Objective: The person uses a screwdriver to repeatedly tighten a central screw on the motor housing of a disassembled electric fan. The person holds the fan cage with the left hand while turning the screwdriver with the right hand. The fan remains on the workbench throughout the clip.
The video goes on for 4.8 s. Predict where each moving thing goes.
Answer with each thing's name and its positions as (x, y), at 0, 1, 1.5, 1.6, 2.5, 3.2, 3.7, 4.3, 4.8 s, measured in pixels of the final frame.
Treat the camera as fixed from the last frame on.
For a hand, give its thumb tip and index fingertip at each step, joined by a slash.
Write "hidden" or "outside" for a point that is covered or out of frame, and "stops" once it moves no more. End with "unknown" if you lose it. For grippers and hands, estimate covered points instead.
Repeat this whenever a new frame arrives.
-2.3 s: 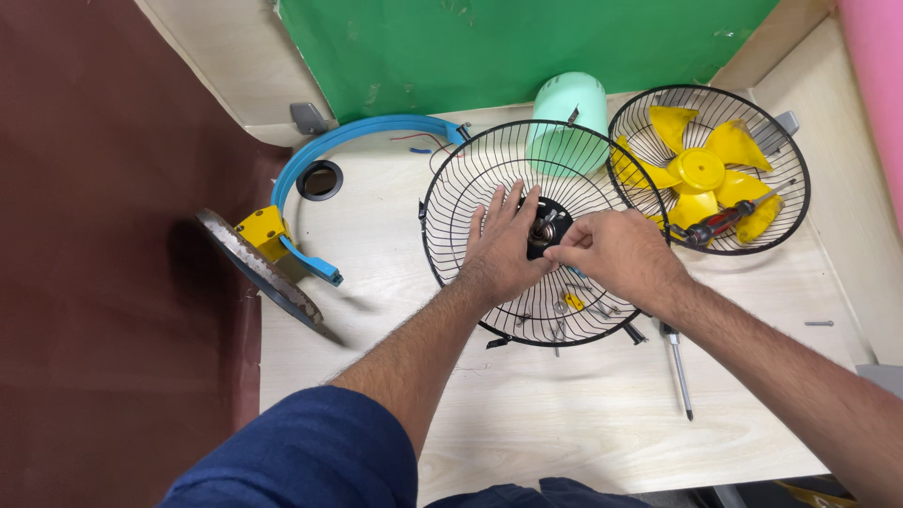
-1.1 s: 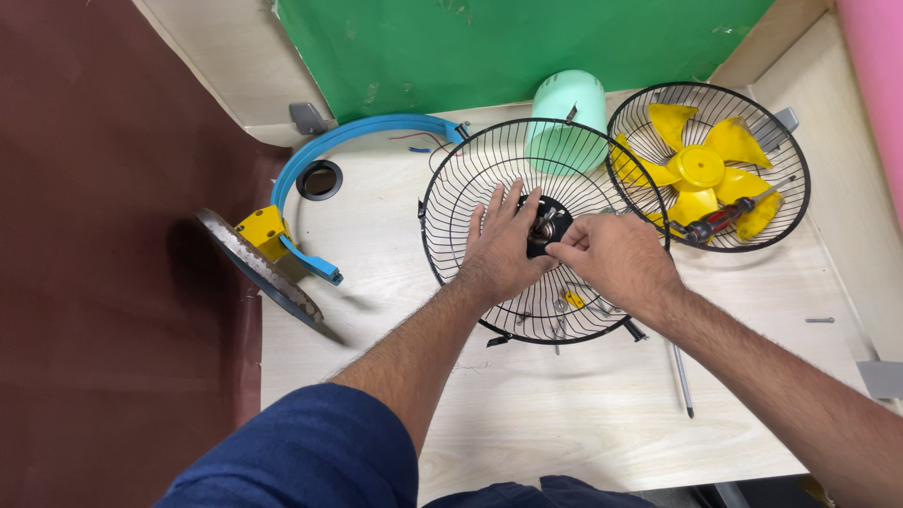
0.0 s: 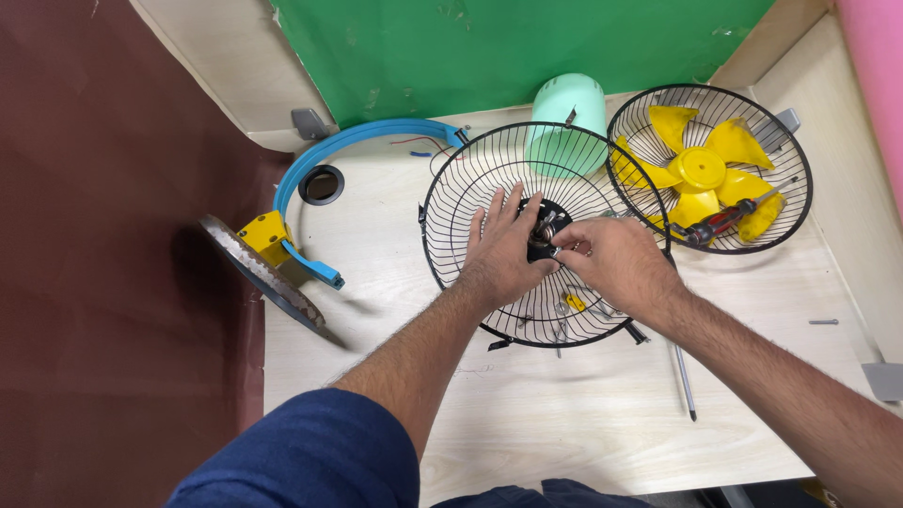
black wire fan cage with motor hub: (546, 233) (546, 234) (544, 233) (541, 231) (525, 225) stops
small silver screw: hidden hidden hidden hidden (615, 315) (628, 308) (674, 285) (603, 219) (598, 222)
left hand: (554, 269)/(535, 197) (554, 270)/(537, 198) (553, 271)/(551, 212) (548, 270)/(547, 212) (522, 264)/(532, 212) (522, 264)/(531, 213) (531, 267)/(517, 212) (534, 272)/(520, 211) (535, 240)/(510, 190)
right hand: (558, 258)/(563, 246) (568, 249)/(570, 240) (732, 269)/(731, 262) (685, 301)/(682, 291) (612, 326)/(620, 312) (639, 314)/(625, 304) (680, 281)/(674, 273) (613, 230)/(618, 222) (608, 232)/(609, 224)

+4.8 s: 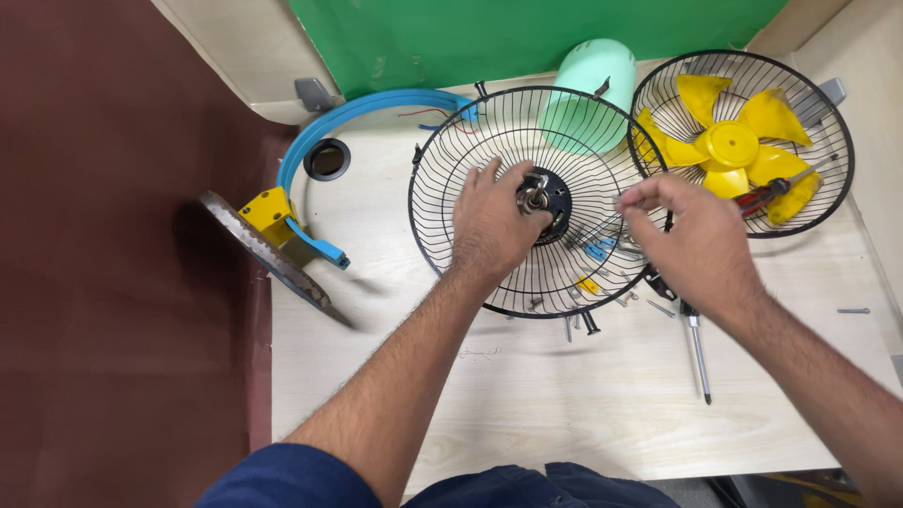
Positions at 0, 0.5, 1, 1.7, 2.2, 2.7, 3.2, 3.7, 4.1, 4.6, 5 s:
small silver screw: (619, 203) (629, 217) (626, 216) (563, 211) (561, 219) (549, 221) stops
left hand: (551, 221)/(525, 167) (535, 214)/(501, 163) (549, 236)/(536, 189) (552, 255)/(535, 195) (553, 254)/(537, 194) (554, 252)/(535, 195) (554, 251)/(535, 193) (555, 246)/(535, 195) (554, 251)/(536, 192) stops
right hand: (630, 215)/(632, 206) (646, 239)/(641, 230) (635, 228)/(632, 221) (585, 214)/(583, 200) (571, 227)/(572, 217) (557, 233)/(559, 222) (556, 232)/(553, 221) (555, 231)/(562, 222) (556, 230)/(557, 222) (550, 229)/(549, 223) (552, 230)/(557, 222)

